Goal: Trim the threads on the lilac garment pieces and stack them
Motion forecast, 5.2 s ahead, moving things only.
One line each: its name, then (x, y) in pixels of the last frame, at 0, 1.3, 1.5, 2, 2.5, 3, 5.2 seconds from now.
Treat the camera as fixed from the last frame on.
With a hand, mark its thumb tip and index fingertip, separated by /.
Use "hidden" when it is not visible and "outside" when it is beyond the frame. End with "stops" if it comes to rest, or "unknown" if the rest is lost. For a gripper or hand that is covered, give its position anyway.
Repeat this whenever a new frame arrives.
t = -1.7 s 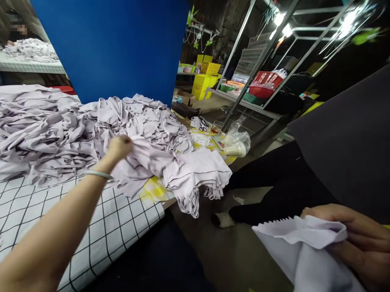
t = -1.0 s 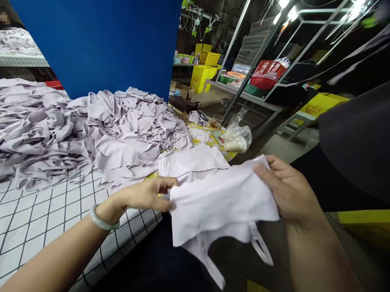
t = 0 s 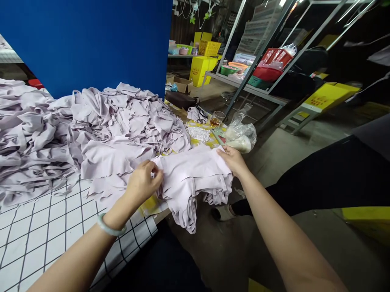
lilac strappy garment piece: (192, 169) (196, 174) stops
lilac strappy garment piece: (113, 160) (113, 160) (113, 160) (113, 160) (120, 164) (73, 222) hidden
left hand: (162, 171)/(159, 175) (217, 163)/(217, 156) (218, 165)/(218, 155) (218, 168)/(216, 158) (102, 162)/(108, 144) (13, 252)/(17, 255) unknown
right hand: (216, 150)/(217, 150) (222, 201)/(225, 200) (235, 211)/(236, 214) (212, 157)/(210, 151) (154, 157)/(147, 153) (130, 221)/(118, 227) unknown

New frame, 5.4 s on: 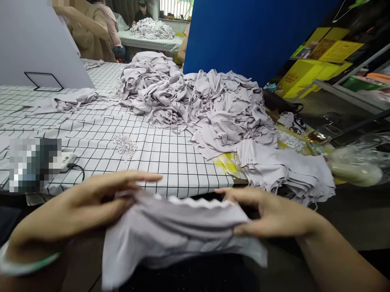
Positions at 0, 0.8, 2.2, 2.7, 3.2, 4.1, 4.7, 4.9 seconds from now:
lilac strappy garment piece: (183, 231) (183, 160) (183, 156) (179, 155) (180, 158) (181, 158) (177, 153) (176, 153)
right hand: (232, 222)/(225, 216) (209, 190)/(210, 195) (230, 140)/(223, 143) (205, 177)/(203, 185) (207, 187)/(210, 195) (206, 187)/(203, 195) (196, 167)/(193, 174) (197, 165)/(193, 169)

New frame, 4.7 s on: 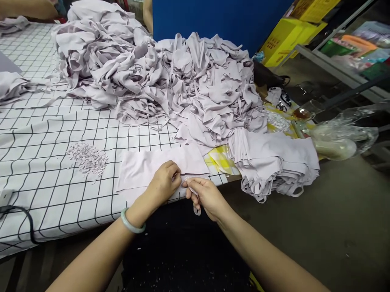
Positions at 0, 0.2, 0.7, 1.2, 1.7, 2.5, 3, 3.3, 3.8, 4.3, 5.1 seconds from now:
lilac strappy garment piece: (160, 166) (159, 166) (160, 165) (160, 165) (161, 171) (164, 184) (150, 188) (144, 189) (155, 184) (163, 174) (163, 170)
left hand: (177, 174)/(180, 177) (178, 173)/(179, 177) (179, 173)/(179, 177) (179, 172)/(181, 175) (186, 169)/(187, 153) (124, 225)/(141, 218) (138, 226)/(144, 224) (134, 226)/(140, 226) (131, 213)/(133, 220) (142, 184)/(149, 185) (145, 180)/(146, 184)
right hand: (186, 179)/(183, 185) (186, 174)/(183, 180) (186, 172)/(182, 176) (185, 173)/(184, 183) (210, 210)/(206, 206) (129, 231)/(131, 235) (137, 232)/(132, 219) (129, 161)/(130, 163) (129, 221)/(138, 236) (150, 194)/(150, 203) (151, 182)/(147, 186)

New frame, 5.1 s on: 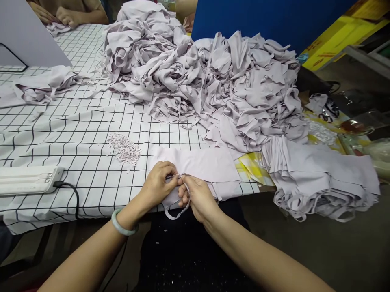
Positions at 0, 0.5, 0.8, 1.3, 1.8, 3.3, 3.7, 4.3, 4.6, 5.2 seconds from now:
lilac strappy garment piece: (195, 168) (196, 169) (195, 169) (195, 169) (194, 169) (193, 175) outside (327, 160) (333, 165) (325, 168)
left hand: (176, 175)/(177, 179) (177, 176)/(177, 180) (177, 176)/(177, 182) (177, 176)/(177, 181) (177, 176)/(176, 182) (158, 158)/(153, 149) (322, 180)/(298, 162) (292, 138)/(289, 129) (312, 153)/(310, 141) (247, 138)/(253, 117)
right hand: (183, 178)/(179, 182) (183, 177)/(182, 184) (182, 179)/(181, 185) (180, 179)/(180, 187) (182, 178)/(181, 185) (233, 158)/(237, 160) outside (382, 156)/(379, 151) (355, 156)/(350, 146) (276, 117)/(282, 106)

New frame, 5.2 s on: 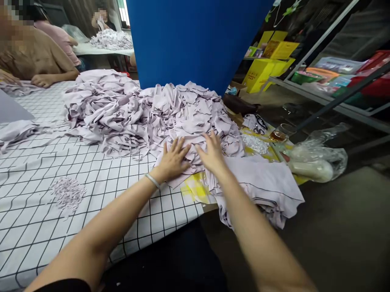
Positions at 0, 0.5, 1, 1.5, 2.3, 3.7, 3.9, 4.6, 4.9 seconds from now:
lilac strappy garment piece: hidden hidden (170, 145) (151, 169) (152, 212) (126, 221) (125, 235) (142, 214) (142, 211)
left hand: (188, 163)/(190, 145) (154, 128)/(159, 122) (151, 146)/(158, 136) (114, 167)/(115, 157) (139, 210)/(139, 198) (105, 201)/(101, 198) (71, 233)/(77, 217) (107, 213)/(101, 200) (113, 189)/(107, 193)
right hand: (201, 145)/(206, 135) (163, 129)/(173, 119) (178, 155)/(177, 157) (187, 112)/(186, 122) (164, 191)/(167, 196) (148, 248)/(141, 236) (164, 251)/(158, 251) (184, 191)/(186, 184) (170, 182)/(176, 185)

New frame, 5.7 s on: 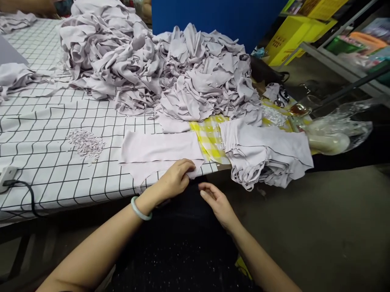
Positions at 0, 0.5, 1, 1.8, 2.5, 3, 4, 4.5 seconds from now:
lilac strappy garment piece: (160, 152) (161, 152) (157, 153) (160, 153) (159, 145) (160, 145) (162, 157) (156, 158)
left hand: (185, 175)/(198, 171) (194, 181)/(200, 178) (195, 178)/(198, 182) (191, 182)/(187, 183) (171, 153)/(173, 156) (172, 153)/(173, 157) (132, 159)/(142, 157) (133, 192)/(144, 184)
right hand: (196, 187)/(195, 184) (211, 199)/(208, 191) (224, 131)/(217, 134) (192, 182)/(189, 185) (177, 153)/(177, 157) (174, 152)/(174, 156) (156, 200)/(155, 197) (133, 215)/(137, 212)

